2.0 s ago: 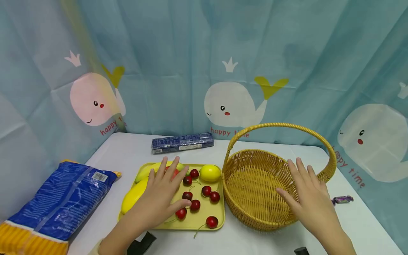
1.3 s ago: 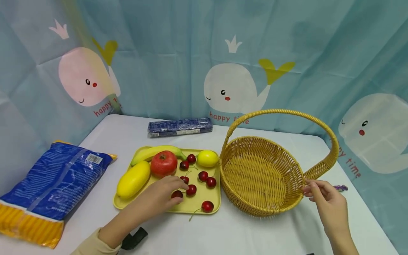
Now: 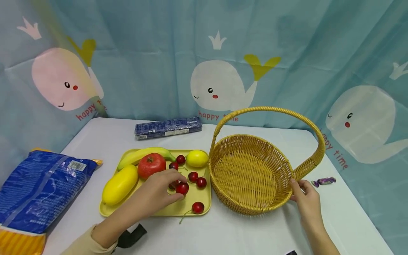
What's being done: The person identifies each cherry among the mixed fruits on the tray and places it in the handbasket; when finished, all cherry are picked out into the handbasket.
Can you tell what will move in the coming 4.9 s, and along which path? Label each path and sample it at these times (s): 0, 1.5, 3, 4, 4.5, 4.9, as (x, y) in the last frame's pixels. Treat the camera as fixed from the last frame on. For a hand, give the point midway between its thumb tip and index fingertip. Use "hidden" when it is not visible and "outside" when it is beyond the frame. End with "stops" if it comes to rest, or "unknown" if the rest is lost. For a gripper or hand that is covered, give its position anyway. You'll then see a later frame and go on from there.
red cherry: (182, 188) (241, 190) stops
red cherry: (198, 208) hidden (197, 207) (237, 169) (237, 177) (235, 176)
left hand: (183, 190) (241, 192) (196, 211) (237, 173) (234, 180) (232, 175)

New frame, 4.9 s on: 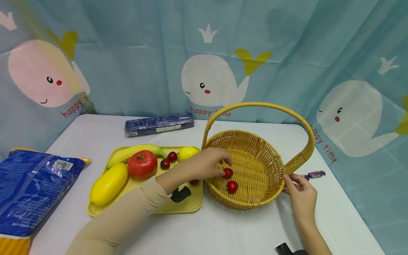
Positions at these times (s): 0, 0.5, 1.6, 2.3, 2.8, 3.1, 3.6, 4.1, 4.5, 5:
red cherry: (172, 188) (172, 188) (177, 191) (221, 172) (241, 174) (238, 173) (240, 178) stops
left hand: (224, 172) (177, 184) (175, 194) (221, 176) (240, 177) (237, 178) (237, 179) (227, 171) (188, 173) (191, 182)

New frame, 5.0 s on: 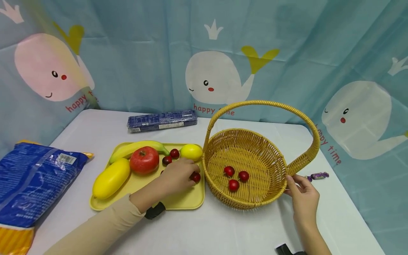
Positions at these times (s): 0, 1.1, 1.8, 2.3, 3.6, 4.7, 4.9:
red cherry: (195, 177) (193, 168) (225, 171) (229, 176) (226, 180) stops
left hand: (193, 180) (192, 171) (225, 174) (226, 179) (187, 171) (186, 169) (185, 169)

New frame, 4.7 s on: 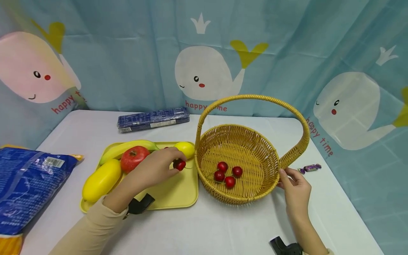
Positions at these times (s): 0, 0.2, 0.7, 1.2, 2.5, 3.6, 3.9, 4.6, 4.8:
red cherry: (179, 164) (177, 163) (207, 168) (233, 170) (228, 175) stops
dark red cherry: (158, 174) (158, 174) (158, 174) (158, 174) hidden (161, 177) (163, 177) (176, 171) (189, 171)
left hand: (178, 168) (176, 168) (206, 173) (230, 173) (170, 168) (158, 182) (159, 181) (175, 176) (188, 175)

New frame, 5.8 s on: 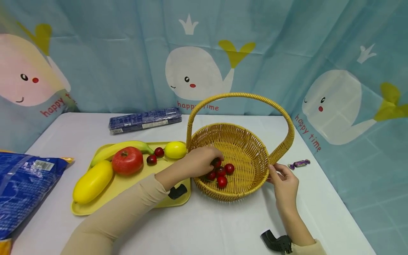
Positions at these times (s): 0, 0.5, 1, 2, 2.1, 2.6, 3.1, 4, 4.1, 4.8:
red cherry: (159, 152) (159, 152) (159, 152) (161, 151) (161, 150) (156, 143) (179, 161) (213, 164) (212, 167) (206, 168)
left hand: (214, 164) (212, 163) (169, 151) (157, 154) (157, 155) (156, 145) (178, 165) (208, 165) (208, 167) (175, 164)

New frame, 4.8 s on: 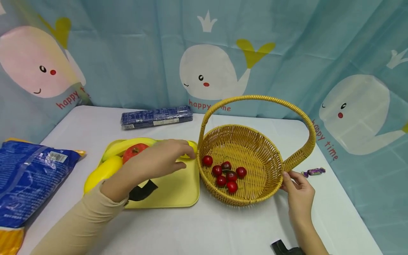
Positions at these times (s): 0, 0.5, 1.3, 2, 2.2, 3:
dark red cherry: (161, 159) (161, 159) (165, 157) (170, 155) (183, 161) (244, 179)
left hand: (186, 165) (161, 159) (160, 158) (170, 161) (185, 168) (243, 187)

